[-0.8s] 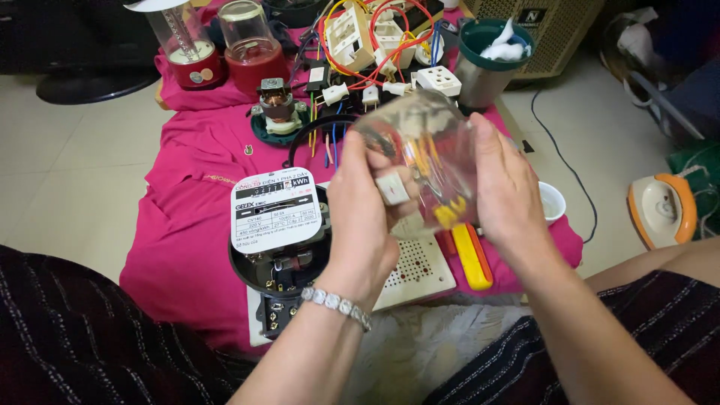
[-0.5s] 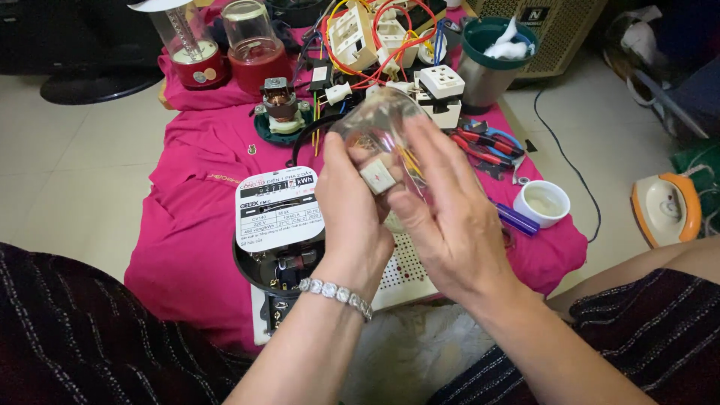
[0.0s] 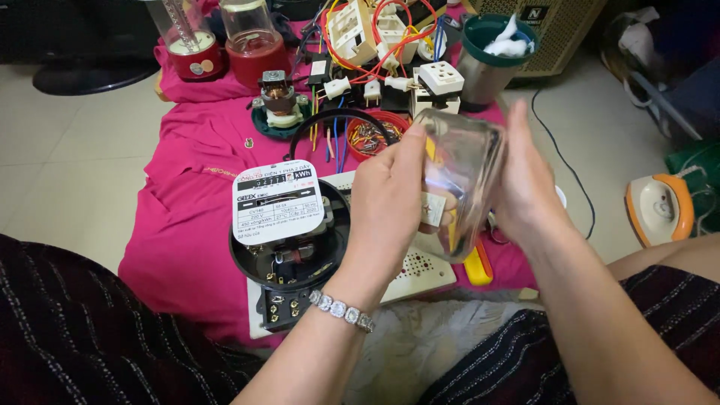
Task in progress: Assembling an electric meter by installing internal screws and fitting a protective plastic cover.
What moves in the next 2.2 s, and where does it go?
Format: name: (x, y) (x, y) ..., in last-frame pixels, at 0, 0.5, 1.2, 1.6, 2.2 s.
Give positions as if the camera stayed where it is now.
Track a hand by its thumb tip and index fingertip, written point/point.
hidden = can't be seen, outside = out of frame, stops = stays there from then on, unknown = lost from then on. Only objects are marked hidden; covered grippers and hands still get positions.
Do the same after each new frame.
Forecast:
clear plastic meter cover: (456, 183) (429, 150) (417, 136) (450, 197) (464, 179)
left hand: (414, 130)/(442, 179) (405, 118)/(431, 164) (383, 108)/(421, 126) (429, 132)/(446, 181) (387, 120)/(409, 171)
right hand: (526, 109)/(467, 133) (472, 150)/(421, 178) (467, 176)/(488, 153) (466, 137)/(432, 117) (495, 136)/(466, 134)

